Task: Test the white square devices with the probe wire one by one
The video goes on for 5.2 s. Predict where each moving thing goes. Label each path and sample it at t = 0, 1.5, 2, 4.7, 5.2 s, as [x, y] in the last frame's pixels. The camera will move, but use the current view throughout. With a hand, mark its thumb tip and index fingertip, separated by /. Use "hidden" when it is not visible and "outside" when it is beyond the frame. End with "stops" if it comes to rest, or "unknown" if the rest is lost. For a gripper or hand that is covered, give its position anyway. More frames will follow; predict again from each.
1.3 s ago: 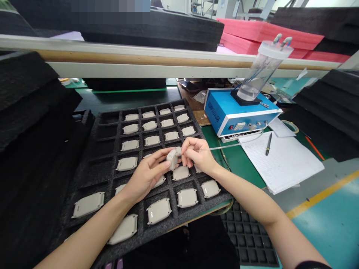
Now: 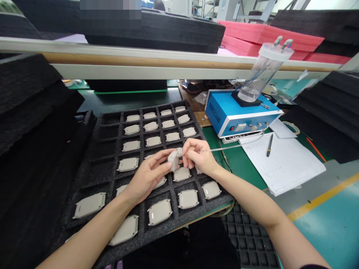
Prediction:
thin clear probe wire: [221, 149] [222, 149] [228, 152] hidden hidden
white square device: [173, 161] [174, 161] [137, 148] [100, 173] [100, 173]
left hand: [174, 162]/[177, 150] [174, 162]/[176, 150] [129, 147]/[140, 146] unknown
right hand: [186, 155]/[185, 155] [186, 155]/[184, 155] [192, 149]/[191, 150] unknown

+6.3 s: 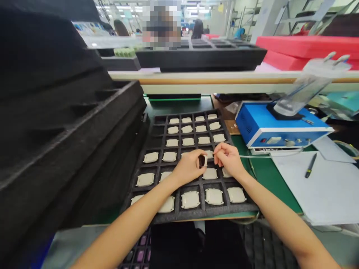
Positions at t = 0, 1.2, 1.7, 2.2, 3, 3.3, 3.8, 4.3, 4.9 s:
thin clear probe wire: [252, 156] [236, 156] [235, 156] [247, 155] [251, 156] stops
left hand: [204, 166]/[208, 156] [210, 162]/[210, 151] stops

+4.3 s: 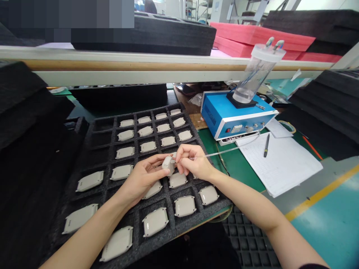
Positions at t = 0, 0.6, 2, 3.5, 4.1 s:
thin clear probe wire: [217, 154] [217, 154] [217, 154] [217, 154] [227, 155]
white square device: [168, 165] [168, 165] [168, 165] [166, 166] [86, 146]
left hand: [173, 169]/[173, 157] [173, 169]/[173, 156] [173, 169]/[173, 157] [172, 169]/[173, 157] [101, 142]/[97, 138]
right hand: [181, 163]/[178, 162] [181, 163]/[178, 162] [181, 163]/[178, 162] [183, 160]/[181, 160] [187, 153]/[186, 154]

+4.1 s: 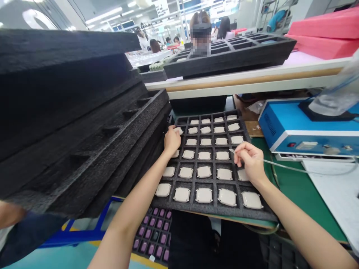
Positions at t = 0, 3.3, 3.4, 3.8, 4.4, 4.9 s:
thin clear probe wire: [280, 166] [269, 162] [280, 163] [283, 167] [267, 164] [264, 162]
white square device: [178, 132] [177, 140] stops
white square device: hidden hidden hidden [209, 143] [214, 153] [221, 156]
right hand: [237, 153]/[237, 153] [228, 154]/[228, 156] stops

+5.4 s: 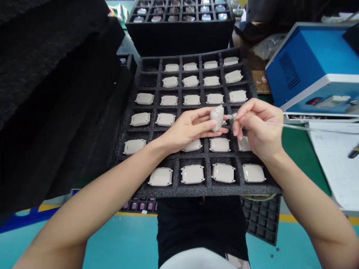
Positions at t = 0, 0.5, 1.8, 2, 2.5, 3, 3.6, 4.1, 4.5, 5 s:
thin clear probe wire: [289, 126] [284, 125] [308, 126] stops
right hand: [238, 114]/[240, 121] [237, 111]/[239, 120] [241, 119]/[238, 119] [241, 119]/[239, 119] stops

